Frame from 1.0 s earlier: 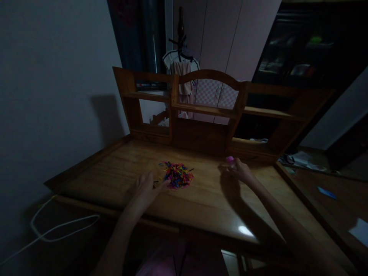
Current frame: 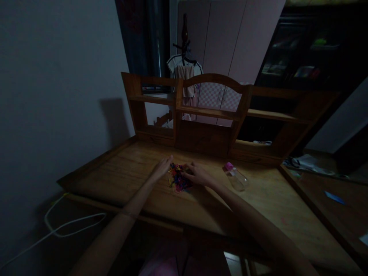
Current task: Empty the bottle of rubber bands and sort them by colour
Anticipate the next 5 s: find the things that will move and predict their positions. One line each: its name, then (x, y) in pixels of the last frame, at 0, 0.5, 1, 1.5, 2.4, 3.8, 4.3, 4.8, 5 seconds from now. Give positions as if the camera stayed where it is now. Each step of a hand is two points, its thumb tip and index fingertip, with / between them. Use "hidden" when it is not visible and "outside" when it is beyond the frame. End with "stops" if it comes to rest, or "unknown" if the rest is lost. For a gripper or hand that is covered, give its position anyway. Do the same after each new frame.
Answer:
pile of multicoloured rubber bands: (181, 178) (190, 182) (192, 184) (196, 195) (205, 191) (204, 194) (208, 194) (209, 194) (213, 194)
left hand: (173, 156)/(174, 160) (194, 169)/(198, 173) (191, 161)/(193, 163) (207, 178)/(208, 182) (205, 189)/(198, 180) (190, 167)/(191, 170) (202, 174)/(205, 176) (201, 184)/(202, 187) (207, 188)/(210, 188)
right hand: (183, 174)/(183, 168) (199, 184)/(195, 173) (200, 166)/(198, 164) (203, 182)/(203, 184) (214, 177)/(211, 182) (217, 177)/(214, 181) (220, 176)/(215, 177) (217, 176)/(211, 175) (217, 177)/(211, 176)

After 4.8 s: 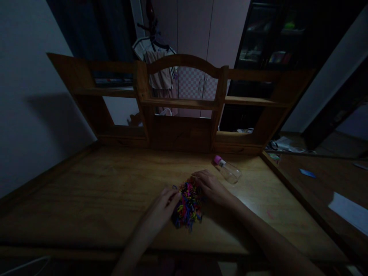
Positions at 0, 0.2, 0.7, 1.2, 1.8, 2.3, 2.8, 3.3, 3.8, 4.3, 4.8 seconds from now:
pile of multicoloured rubber bands: (188, 203) (193, 202) (188, 206) (196, 199) (196, 201) (197, 201) (194, 204) stops
left hand: (178, 193)/(182, 193) (186, 196)/(190, 193) (187, 233)/(174, 192) (203, 210)/(195, 186) (200, 208)/(187, 181) (202, 202)/(195, 183) (190, 226)/(195, 231) (188, 214)/(198, 206) (193, 228)/(197, 228) (189, 231)/(210, 224) (196, 226)/(203, 227)
right hand: (197, 179)/(191, 178) (197, 179)/(191, 179) (195, 180)/(190, 182) (197, 180)/(195, 184) (195, 180)/(188, 179) (197, 178)/(189, 176) (194, 181)/(186, 179) (195, 180)/(189, 184) (194, 180)/(185, 181) (195, 180)/(187, 182) (195, 181)/(186, 179)

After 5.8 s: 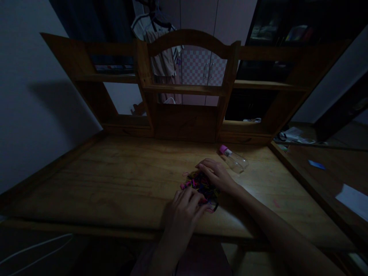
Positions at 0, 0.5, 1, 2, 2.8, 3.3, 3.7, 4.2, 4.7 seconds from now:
pile of multicoloured rubber bands: (201, 189) (204, 189) (206, 189) (209, 190) (208, 187) (203, 191) stops
pink rubber band: hidden hidden hidden hidden hidden hidden (198, 225) (175, 188) (156, 157)
left hand: (203, 203)/(204, 203) (190, 180)/(193, 179) (203, 178)/(198, 171) (205, 181)/(202, 174) (209, 198)/(202, 173) (203, 209)/(192, 195) (197, 200)/(195, 193) (196, 226)/(196, 223) (161, 158)/(159, 160)
right hand: (201, 166)/(196, 169) (208, 159)/(204, 166) (208, 163)/(210, 168) (211, 172)/(217, 183) (212, 161)/(217, 168) (207, 170)/(203, 169) (211, 166)/(205, 165) (214, 164)/(208, 163) (216, 161)/(210, 162)

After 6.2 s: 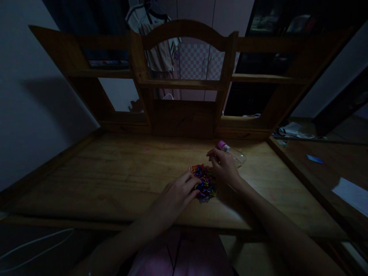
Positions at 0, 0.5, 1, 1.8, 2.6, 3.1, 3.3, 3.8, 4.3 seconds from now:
blue rubber band: hidden hidden hidden hidden (193, 174) (193, 172) (191, 171) (186, 169) (186, 165)
left hand: (199, 191)/(205, 185) (201, 185)/(203, 185) (195, 176)/(200, 174) (195, 174)/(196, 172) (192, 176)/(197, 174) (192, 173)/(196, 172) (192, 173)/(195, 172) (187, 172)/(193, 170) (186, 167)/(192, 163)

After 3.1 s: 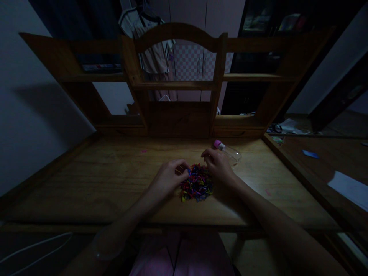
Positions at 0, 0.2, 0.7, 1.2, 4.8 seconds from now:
blue rubber band: (189, 172) (187, 170) (183, 169) (182, 165) hidden
left hand: (188, 172)/(192, 171) (188, 172)/(191, 171) (184, 171)/(189, 169) (182, 166)/(188, 163) unknown

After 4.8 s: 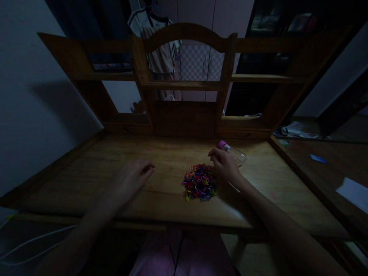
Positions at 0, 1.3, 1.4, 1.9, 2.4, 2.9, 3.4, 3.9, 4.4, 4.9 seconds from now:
pink rubber band: hidden hidden hidden (192, 173) (167, 149) (146, 146) (145, 148) (145, 151) stops

